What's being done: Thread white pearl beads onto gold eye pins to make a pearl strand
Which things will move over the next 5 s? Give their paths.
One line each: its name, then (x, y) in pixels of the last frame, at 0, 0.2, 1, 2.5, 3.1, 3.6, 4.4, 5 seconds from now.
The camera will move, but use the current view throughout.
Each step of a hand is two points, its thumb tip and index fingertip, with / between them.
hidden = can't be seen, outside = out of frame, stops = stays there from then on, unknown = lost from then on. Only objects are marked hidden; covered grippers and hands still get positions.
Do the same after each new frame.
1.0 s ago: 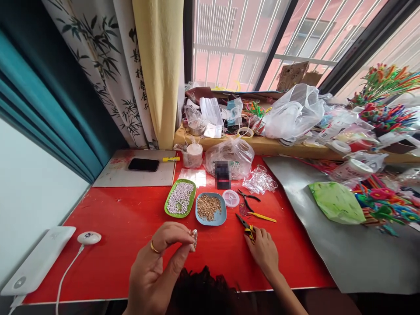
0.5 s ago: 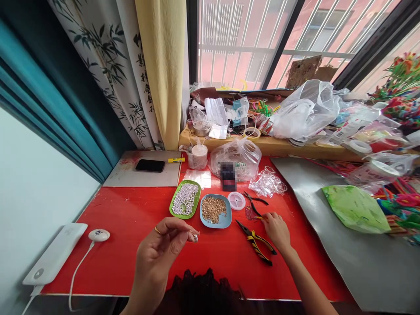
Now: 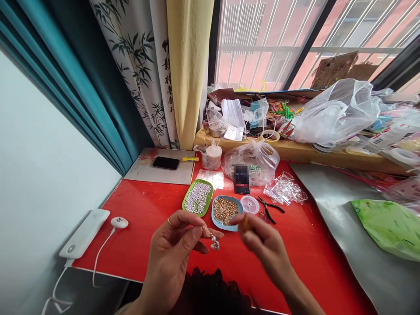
white pearl strand: (215, 243) (209, 255) (194, 299) (204, 285) (203, 295) (213, 288) (210, 283) (209, 278)
yellow tweezers: (245, 224) (238, 253) hidden (266, 263) (233, 253) (239, 302) (235, 283) (227, 276)
left hand: (202, 223)/(200, 225) (194, 229)/(195, 230) (195, 263)/(196, 260) (211, 284)/(212, 283) (211, 310)/(218, 311) (210, 289)/(218, 286) (211, 287)/(216, 285) (205, 280)/(215, 284)
right hand: (239, 224)/(233, 220) (205, 263)/(210, 269) (226, 270)/(217, 262) (229, 246)/(225, 256) (210, 256)/(213, 267) outside/(220, 289) (236, 289)/(222, 267) (231, 282)/(217, 260)

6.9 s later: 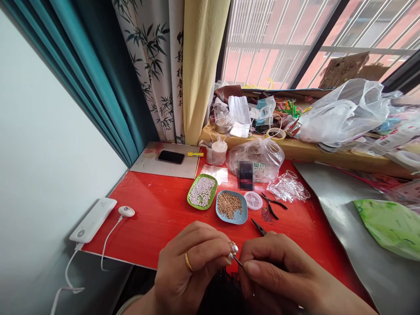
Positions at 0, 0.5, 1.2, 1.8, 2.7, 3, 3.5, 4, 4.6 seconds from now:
white pearl strand: (233, 252) (232, 249) (233, 251) (229, 251) (228, 249) (226, 247) (225, 246) (224, 245) (228, 244)
yellow tweezers: (241, 266) (241, 264) (240, 264) (238, 264) (238, 261) hidden hidden hidden (261, 242)
left hand: (232, 258)/(241, 255) (230, 255)/(240, 252) (228, 258)/(238, 253) (227, 257)/(235, 252) (225, 254)/(236, 255) (227, 251)/(231, 249) (226, 254)/(229, 250) (216, 250)/(225, 243) (221, 246)/(232, 244)
right hand: (238, 263)/(244, 296) (239, 262)/(243, 298) (238, 265)/(234, 296) (232, 265)/(232, 293) (233, 260)/(230, 277) unknown

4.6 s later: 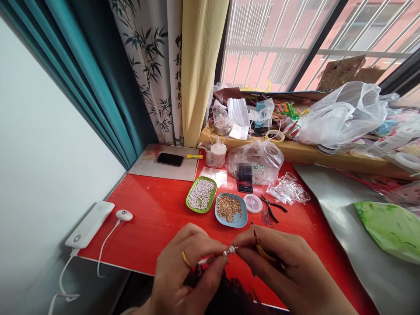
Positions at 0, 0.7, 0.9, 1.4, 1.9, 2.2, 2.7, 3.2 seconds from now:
white pearl strand: (226, 252) (223, 240) (223, 243) (224, 258) (226, 265) (216, 268) (211, 264) (229, 253)
yellow tweezers: (261, 250) (259, 230) (258, 230) (261, 234) (263, 234) (265, 239) (233, 240) (223, 240)
left hand: (220, 255)/(230, 253) (218, 236)/(231, 233) (221, 236)/(234, 244) (227, 246)/(230, 249) (233, 254)/(232, 255) (230, 246)/(235, 250) (229, 244)/(230, 247) (246, 240)/(238, 237)
right hand: (236, 247)/(230, 256) (247, 225)/(235, 231) (245, 224)/(236, 231) (239, 235)/(230, 243) (236, 234)/(234, 247) (242, 237)/(233, 249) (243, 213)/(234, 203) (225, 237)/(225, 227)

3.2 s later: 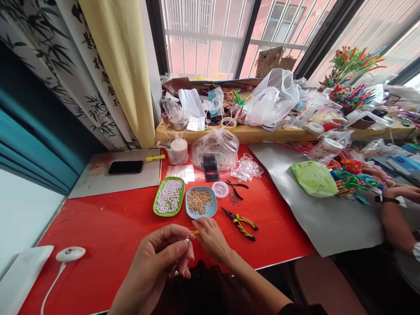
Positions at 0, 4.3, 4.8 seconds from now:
white pearl strand: (177, 261) (164, 268) (164, 268)
yellow tweezers: (197, 233) (163, 246) (163, 246)
left hand: (192, 240)/(190, 237) (166, 271)/(163, 261) (165, 271)/(162, 265)

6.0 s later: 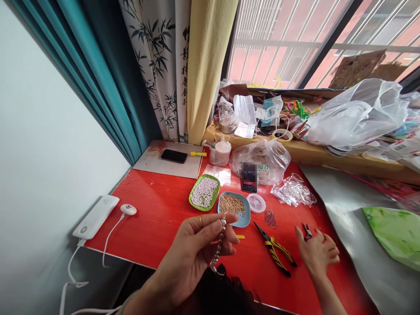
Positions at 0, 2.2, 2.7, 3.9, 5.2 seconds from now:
white pearl strand: (219, 247) (205, 234) (206, 285) (204, 276) (209, 254)
left hand: (225, 222)/(233, 217) (132, 179)/(129, 181) (218, 231)/(225, 241) (225, 252)/(219, 260) (223, 229)/(218, 242)
right hand: (298, 225)/(313, 222) (303, 258)/(287, 252) (220, 255)/(223, 258) (223, 236)/(224, 239) (230, 208)/(232, 204)

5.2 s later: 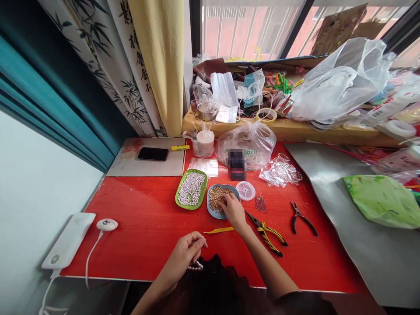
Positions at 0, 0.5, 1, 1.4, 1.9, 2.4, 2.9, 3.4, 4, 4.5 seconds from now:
white pearl strand: (196, 267) (196, 259) (195, 255) (195, 255) (196, 253) (196, 254) (200, 251) (198, 250) (196, 249) (199, 234)
left hand: (209, 236)/(206, 248) (206, 232)/(203, 244) (204, 230)/(202, 242) (205, 231)/(202, 243) (204, 231)/(202, 243) (204, 231)/(201, 243) (208, 230)/(205, 241) (205, 228)/(203, 241) (204, 226)/(204, 234) (200, 224)/(203, 226)
right hand: (220, 201)/(221, 197) (221, 200)/(223, 197) (221, 197)/(222, 194) (221, 197)/(222, 194) (218, 196)/(218, 192) (215, 195)/(216, 192) (222, 193)/(221, 191) (223, 192)/(222, 189) (225, 190)/(221, 185) (225, 230)/(213, 221)

